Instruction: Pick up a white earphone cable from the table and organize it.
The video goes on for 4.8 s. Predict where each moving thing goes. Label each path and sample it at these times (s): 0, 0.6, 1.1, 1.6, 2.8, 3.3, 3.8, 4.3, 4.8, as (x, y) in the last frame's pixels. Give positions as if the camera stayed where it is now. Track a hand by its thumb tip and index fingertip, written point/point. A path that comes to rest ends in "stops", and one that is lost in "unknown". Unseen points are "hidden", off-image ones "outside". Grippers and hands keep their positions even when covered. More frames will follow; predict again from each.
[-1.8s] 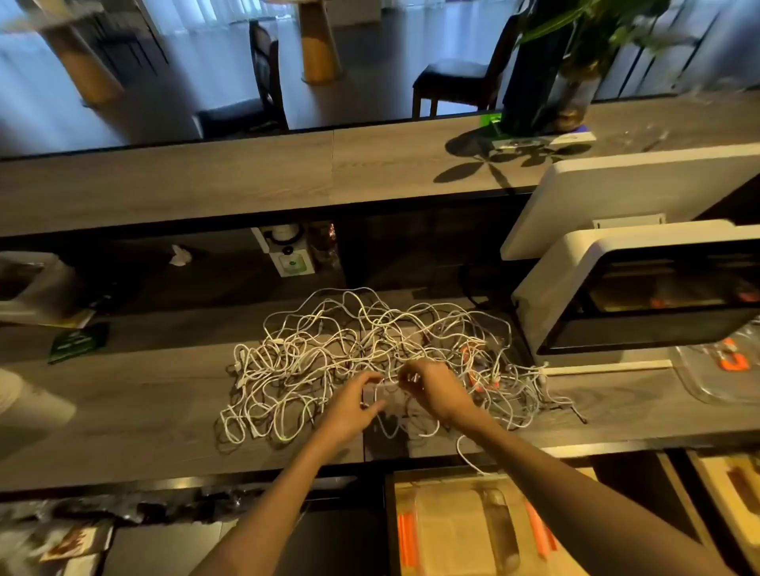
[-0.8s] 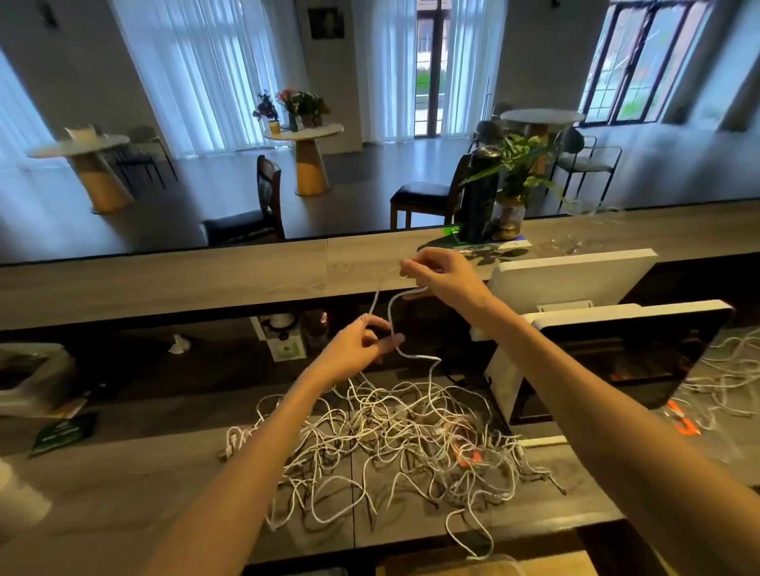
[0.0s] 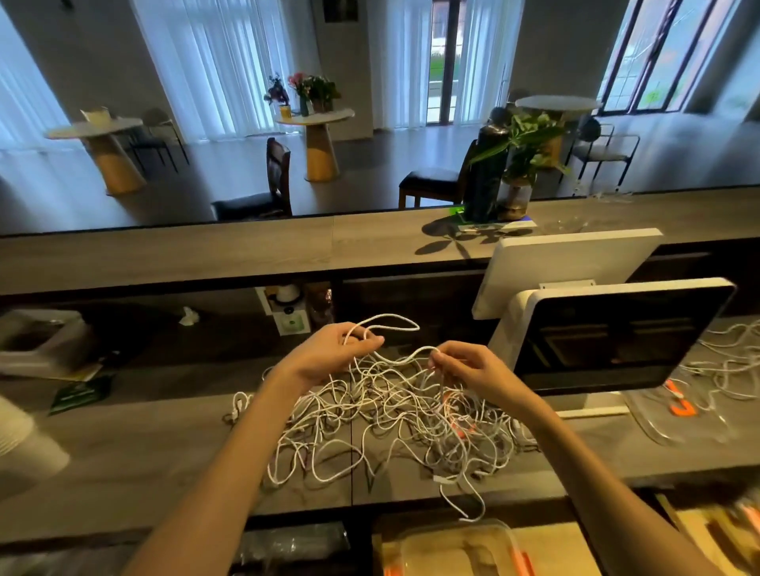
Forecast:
white earphone cable: (392, 333) (438, 485) (451, 501) (441, 486) (413, 528) (446, 515) (425, 478) (391, 476) (432, 496)
left hand: (381, 340)/(379, 344) (391, 456)/(403, 459) (444, 487)/(448, 502) (421, 493)/(432, 510) (390, 473)/(413, 471) (454, 508)/(469, 541) (392, 465)/(417, 481) (363, 436)/(385, 442) (426, 461)/(448, 481)
right hand: (435, 356)/(427, 366) (543, 535)/(536, 542) (462, 504)/(461, 515) (478, 495)/(478, 492) (457, 563)/(442, 557) (452, 505)/(456, 493) (484, 491)/(479, 497) (455, 530)/(447, 526) (449, 476)/(442, 470)

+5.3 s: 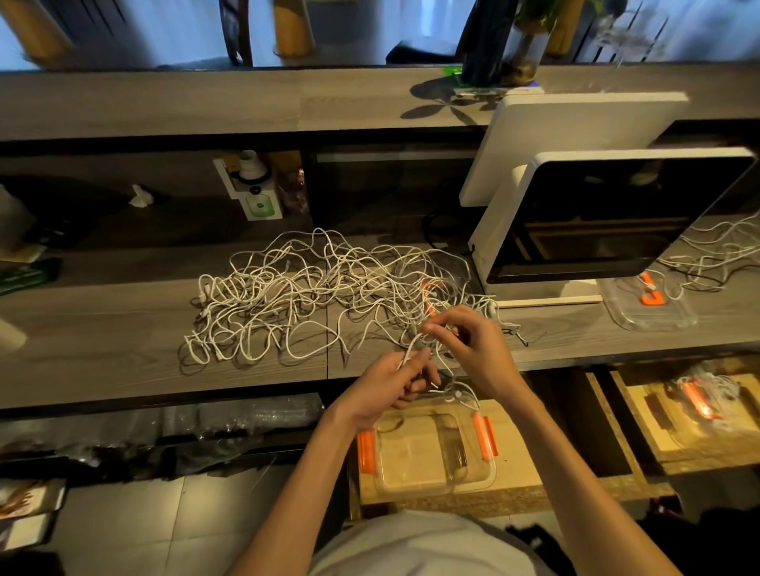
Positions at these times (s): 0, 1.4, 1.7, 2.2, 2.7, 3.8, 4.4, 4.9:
white earphone cable: (412, 359) (397, 359) (410, 374) (377, 344) (338, 346) (400, 371) (382, 371) (383, 368)
left hand: (428, 348)/(437, 378) (389, 316)/(406, 343) (420, 330)/(440, 373) (364, 318)/(391, 324) (311, 319)/(342, 324) (395, 340)/(421, 361) (374, 339)/(401, 350) (377, 344)/(399, 359)
right hand: (427, 328)/(423, 325) (418, 359)/(405, 357) (427, 335)/(422, 343) (436, 351)/(448, 373) (436, 382)/(429, 389) (417, 339)/(417, 346) (424, 380)/(427, 392) (423, 387)/(427, 397)

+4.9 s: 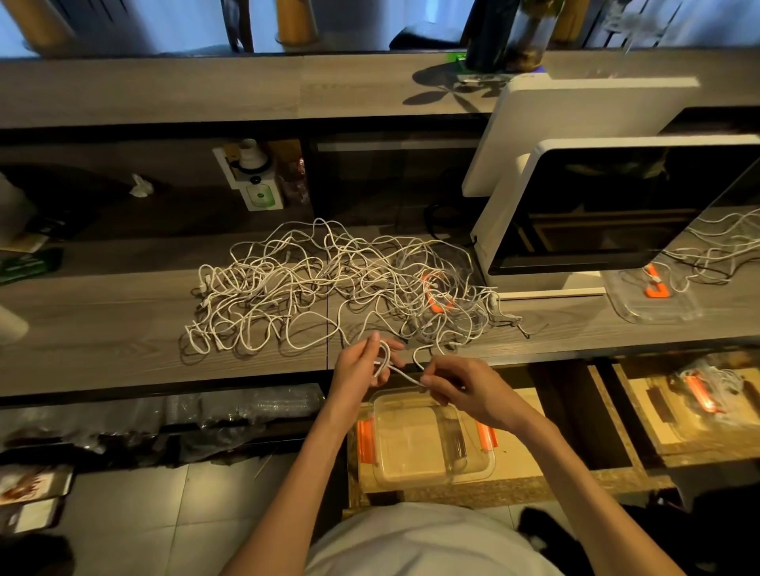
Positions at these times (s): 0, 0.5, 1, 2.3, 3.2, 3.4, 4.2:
white earphone cable: (382, 359) (403, 372) (402, 366) (405, 350) (397, 357) (400, 367) (403, 390)
left hand: (376, 335)/(398, 350) (394, 325)/(428, 350) (397, 346)/(398, 347) (394, 334)/(410, 329) (386, 330)/(412, 352) (390, 350)/(410, 362) (401, 375)/(414, 382)
right hand: (422, 378)/(425, 388) (401, 343)/(401, 341) (411, 354)/(413, 357) (417, 354)/(412, 348) (402, 363)/(398, 353) (404, 362)/(402, 361) (418, 380)/(416, 370)

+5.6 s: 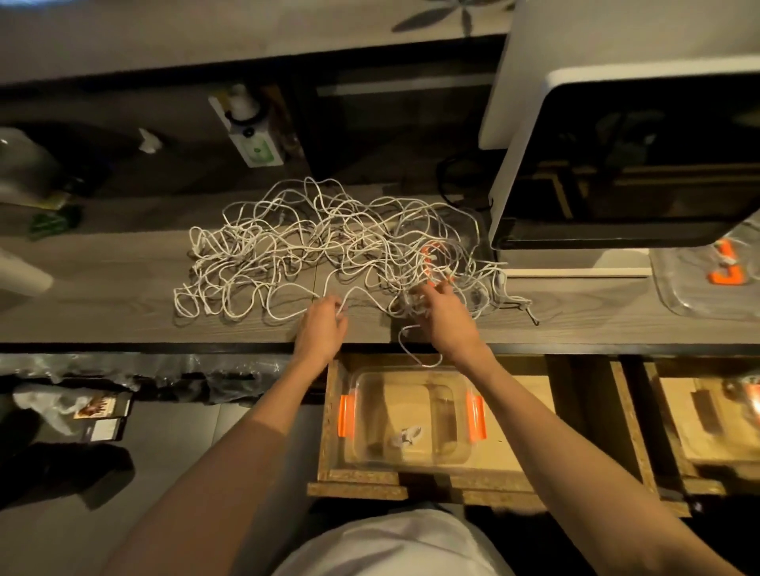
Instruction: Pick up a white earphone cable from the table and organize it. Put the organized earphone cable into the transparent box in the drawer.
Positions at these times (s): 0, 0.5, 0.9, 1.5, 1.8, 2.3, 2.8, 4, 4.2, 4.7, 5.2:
white earphone cable: (378, 302) (367, 226) (358, 194) (358, 174) (380, 137) (408, 138) (371, 212) (411, 324) (416, 357) (390, 386) (377, 318)
left hand: (346, 314)/(344, 306) (318, 214)/(324, 214) (305, 184)/(312, 187) (316, 141)/(327, 140) (301, 188)/(309, 203) (270, 194)/(279, 210) (327, 163)/(335, 181) (326, 267)/(341, 288) (338, 293)/(353, 306) (344, 306)/(357, 325) (315, 287)/(341, 295)
right hand: (424, 318)/(415, 294) (420, 230)/(414, 228) (417, 174)/(405, 176) (350, 163)/(343, 175) (393, 133)/(387, 151) (459, 152)/(448, 167) (365, 212)/(363, 179) (432, 321)/(433, 335) (471, 362)/(470, 356) (492, 391)/(487, 348) (383, 340)/(382, 338)

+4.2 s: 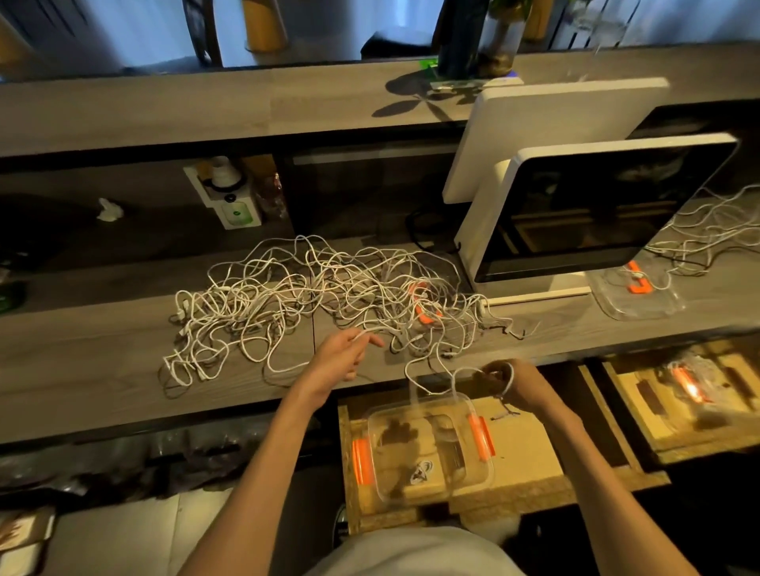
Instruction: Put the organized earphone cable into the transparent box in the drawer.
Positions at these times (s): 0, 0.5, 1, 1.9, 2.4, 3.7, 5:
white earphone cable: (439, 386) (421, 418) (408, 353) (394, 382) (387, 368) (405, 390) (395, 370)
left hand: (367, 336)/(380, 347) (381, 346)/(394, 362) (350, 333)/(371, 337) (380, 342)/(420, 381) (379, 351)/(400, 363) (404, 347)/(433, 393) (393, 322)/(409, 342)
right hand: (482, 384)/(479, 380) (503, 408)/(489, 371) (415, 373)/(413, 371) (411, 374)/(406, 370) (436, 366)/(434, 364) (425, 367)/(421, 364) (423, 384)/(412, 378)

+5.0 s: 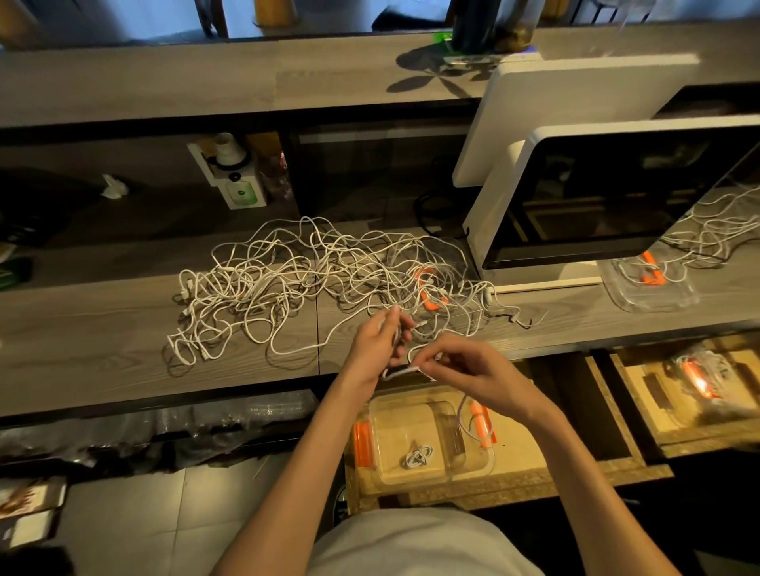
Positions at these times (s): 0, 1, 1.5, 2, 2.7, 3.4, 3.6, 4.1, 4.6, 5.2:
white earphone cable: (398, 354) (374, 329) (340, 333) (389, 354) (380, 353) (349, 364) (360, 365) (355, 363) (385, 366) (374, 358)
left hand: (397, 306)/(413, 326) (357, 310)/(384, 321) (314, 306)/(344, 302) (386, 317)/(406, 345) (372, 328)/(391, 345) (341, 356)/(359, 347) (358, 338)/(383, 345) (352, 344)/(374, 353) (366, 327)/(403, 376) (358, 348)/(364, 347)
right hand: (426, 369)/(414, 363) (454, 346)/(448, 345) (434, 385)/(424, 381) (411, 350)/(402, 346) (417, 349)/(414, 360) (420, 377)/(412, 386) (432, 373)/(425, 384) (427, 382)/(423, 397) (390, 340)/(388, 357) (401, 369)/(403, 385)

